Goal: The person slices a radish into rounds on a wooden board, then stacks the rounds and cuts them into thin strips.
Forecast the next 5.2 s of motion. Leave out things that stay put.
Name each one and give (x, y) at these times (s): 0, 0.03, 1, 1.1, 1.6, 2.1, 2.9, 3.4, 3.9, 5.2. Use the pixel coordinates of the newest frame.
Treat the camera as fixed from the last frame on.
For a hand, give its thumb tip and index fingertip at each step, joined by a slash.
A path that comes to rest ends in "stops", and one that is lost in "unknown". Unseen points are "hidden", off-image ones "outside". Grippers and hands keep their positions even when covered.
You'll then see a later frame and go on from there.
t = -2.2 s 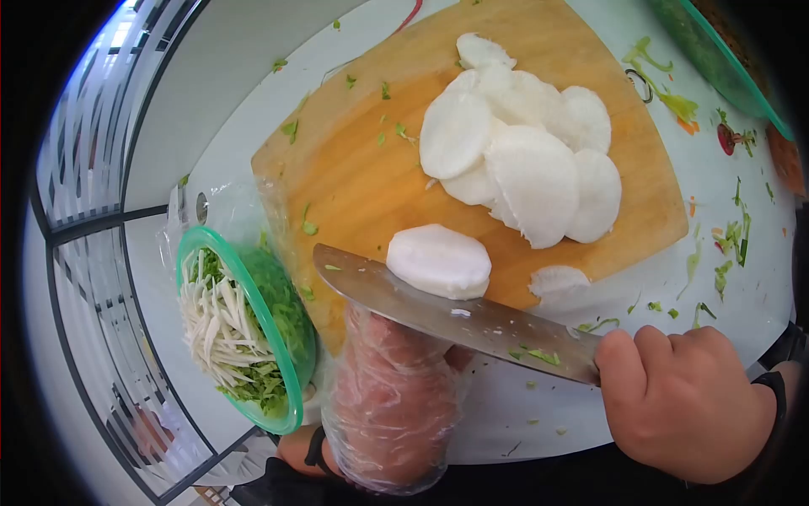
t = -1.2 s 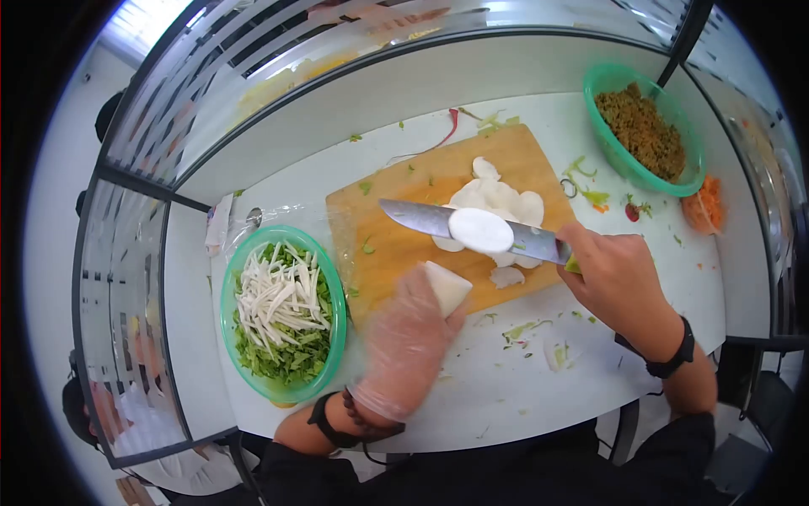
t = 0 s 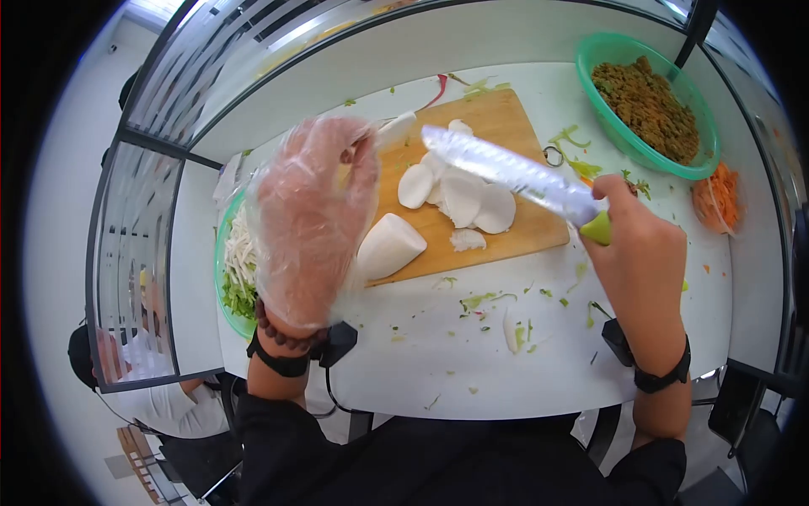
kitchen knife with green handle: (525, 177) (529, 169) (530, 147) (531, 147) (500, 166) (442, 239) (429, 259) (419, 258) (418, 247) (419, 219)
peeled white radish chunk: (389, 247) (389, 247) (399, 230) (395, 227) (397, 232) (398, 236) (407, 232) (409, 225) (408, 226) (403, 232)
round white radish slice: (396, 128) (399, 125) (445, 167) stops
left hand: (378, 160)/(372, 143) (383, 161)/(377, 144) (411, 264)/(387, 204) (407, 257)/(382, 202) (408, 265)/(378, 227) (413, 267)/(377, 239) (419, 270)/(394, 234) (411, 236)/(405, 235) (397, 219)/(397, 227) (397, 221)/(402, 238)
right hand: (593, 228)/(603, 200) (596, 224)/(608, 196) (585, 210)/(607, 194) (585, 208)/(606, 194) (549, 242)/(559, 238) (501, 285)/(512, 284) (509, 318)/(512, 296) (506, 315)/(507, 288) (496, 305)/(499, 291) (480, 261)/(478, 245)

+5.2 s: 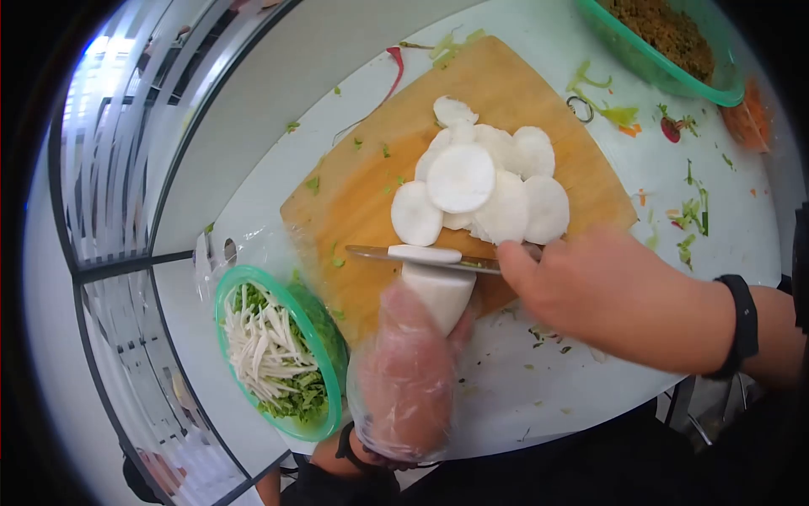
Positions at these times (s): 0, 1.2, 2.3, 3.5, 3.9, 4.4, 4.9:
kitchen knife with green handle: (449, 262) (635, 97) (586, 134) (464, 300) (457, 298) (462, 290) (455, 279)
peeled white radish chunk: (437, 293) (418, 278) (435, 273) (439, 268) (439, 265) (438, 268) (439, 290)
round white radish slice: (423, 254) (505, 198) stops
left hand: (423, 283)/(432, 287) (433, 313)/(372, 270) (454, 306)/(390, 265) (457, 308)/(416, 268) (459, 305)/(430, 255) (435, 275)/(445, 257) (450, 283)/(444, 262)
right hand: (549, 292)/(543, 274) (658, 202)/(632, 147) (630, 231)/(622, 214) (600, 335)/(583, 302) (590, 335)/(575, 299) (588, 333)/(578, 308) (576, 330)/(571, 309)

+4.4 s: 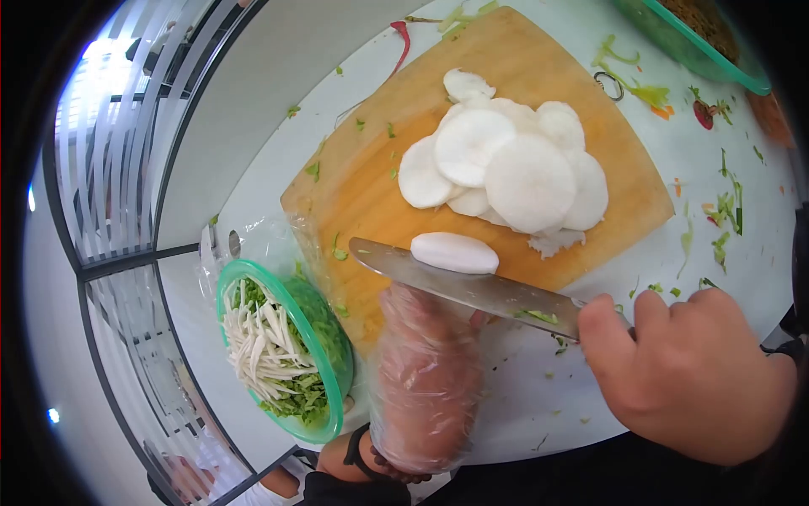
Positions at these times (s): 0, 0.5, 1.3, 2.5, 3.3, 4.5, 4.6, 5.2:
kitchen knife with green handle: (478, 291) (469, 279) (478, 263) (489, 298) (481, 301) (460, 297) (470, 301) (459, 281)
peeled white radish chunk: (450, 266) (450, 292) (448, 284) (455, 271) (457, 267) (448, 267) (451, 267) (449, 300)
round white radish slice: hidden hidden (451, 248) (501, 227) stops
left hand: (445, 276)/(459, 251) (463, 285)/(458, 258) (436, 273)/(465, 254) (459, 325)/(420, 276) (474, 319)/(429, 269) (464, 320)/(425, 266) (467, 318)/(424, 268) (475, 296)/(437, 274)
right hand: (620, 345)/(612, 316) (607, 341)/(604, 318) (587, 323)/(583, 301) (617, 355)/(615, 325) (617, 355)/(616, 323) (598, 358)/(598, 325) (602, 360)/(602, 330) (596, 332)/(602, 325)

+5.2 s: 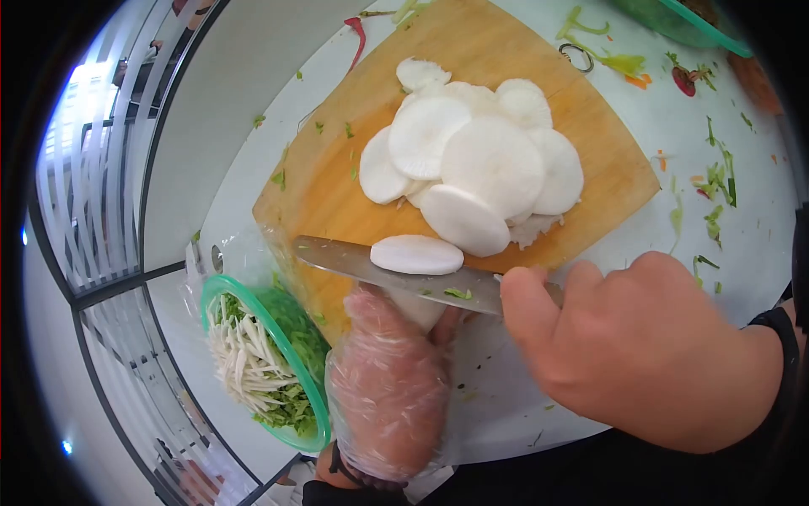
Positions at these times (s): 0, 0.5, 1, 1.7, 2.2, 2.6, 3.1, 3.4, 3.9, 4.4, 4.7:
kitchen knife with green handle: (423, 281) (440, 270) (440, 296) (461, 327) (455, 331) (459, 329) (448, 298) (477, 264) (465, 285) (444, 282) (428, 245)
peeled white radish chunk: (417, 301) (415, 294) (421, 263) (415, 266) (419, 267) (424, 267) (415, 268) (417, 289) (430, 281) (420, 287) (420, 284)
round white radish slice: hidden (417, 252) (426, 307) (433, 344) (437, 347) (451, 350) (452, 313) (445, 232) (476, 239) stops
ragged-edged white radish slice: hidden hidden hidden hidden hidden hidden hidden hidden hidden (422, 251) (408, 222)
left hand: (443, 295)/(404, 274) (440, 286)/(405, 281) (439, 309)/(411, 287) (452, 335)/(448, 301) (457, 343)/(453, 304) (420, 315)/(430, 278) (450, 308)/(420, 270) (421, 286)/(413, 275) (457, 308)/(379, 284) (445, 302)/(381, 271) (449, 302)/(385, 286)
right hand: (580, 325)/(584, 318) (559, 331)/(554, 303) (593, 343)/(597, 332) (591, 338)/(587, 330) (618, 352)/(601, 333) (624, 362)/(610, 328) (615, 355)/(609, 318) (625, 321)/(610, 294) (633, 347)/(629, 333) (600, 342)/(595, 320) (570, 283)/(560, 261)

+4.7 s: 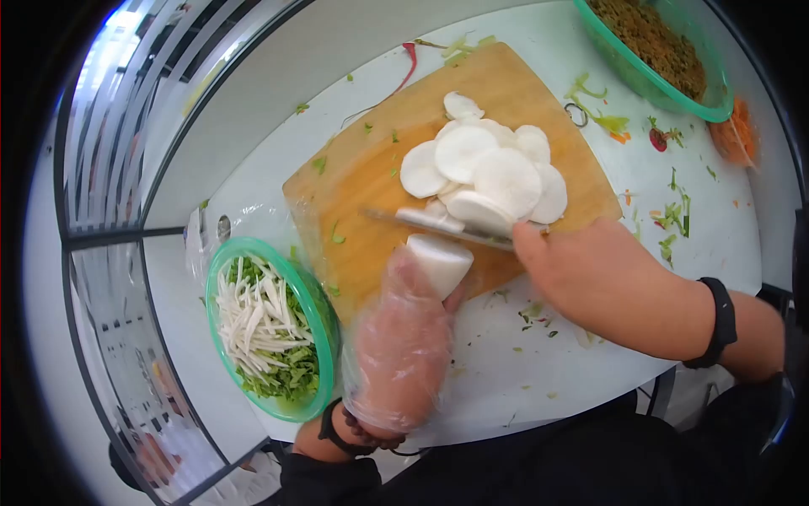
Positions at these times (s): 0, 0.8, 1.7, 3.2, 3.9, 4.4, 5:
kitchen knife with green handle: (453, 233) (561, 105) (536, 108) (432, 297) (417, 295) (429, 283) (435, 277)
peeled white radish chunk: (439, 263) (407, 256) (401, 286) (409, 279) (417, 278) (412, 279) (412, 283)
ragged-edged white radish slice: (429, 219) (434, 239) stops
left hand: (458, 280)/(411, 262) (424, 280)/(381, 239) (431, 313)/(348, 276) (413, 319)/(399, 286) (426, 322)/(406, 292) (419, 306)/(389, 281) (391, 290)/(398, 304)
right hand: (551, 271)/(546, 254) (651, 200)/(663, 166) (636, 198)/(646, 183) (555, 322)/(534, 302) (528, 333)/(514, 320) (542, 328)/(532, 319) (549, 325)/(546, 308)

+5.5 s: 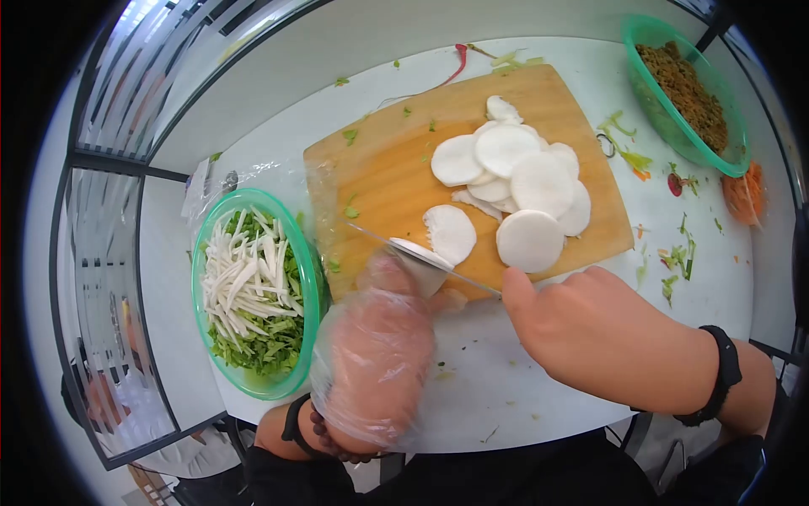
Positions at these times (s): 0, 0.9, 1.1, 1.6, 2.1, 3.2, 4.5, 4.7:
kitchen knife with green handle: (442, 269) (516, 204) (537, 202) (495, 246) (468, 303) (478, 321) (467, 354) (447, 336)
peeled white radish chunk: (420, 269) (421, 275) (418, 278) (422, 292) (414, 282) (428, 282) stops
round white radish slice: (421, 252) (418, 193) stops
left hand: (410, 270)/(405, 290) (436, 300)/(384, 263) (436, 306)/(390, 248) (432, 325)/(397, 274) (430, 319)/(386, 284) (436, 324)/(398, 280) (396, 299)/(413, 267) (429, 310)/(420, 276)
right hand: (549, 328)/(545, 311) (585, 278)/(593, 250) (599, 303)/(597, 268) (575, 350)/(566, 303) (569, 360)/(541, 328) (573, 372)/(544, 332) (577, 368)/(547, 325) (561, 350)/(535, 317)

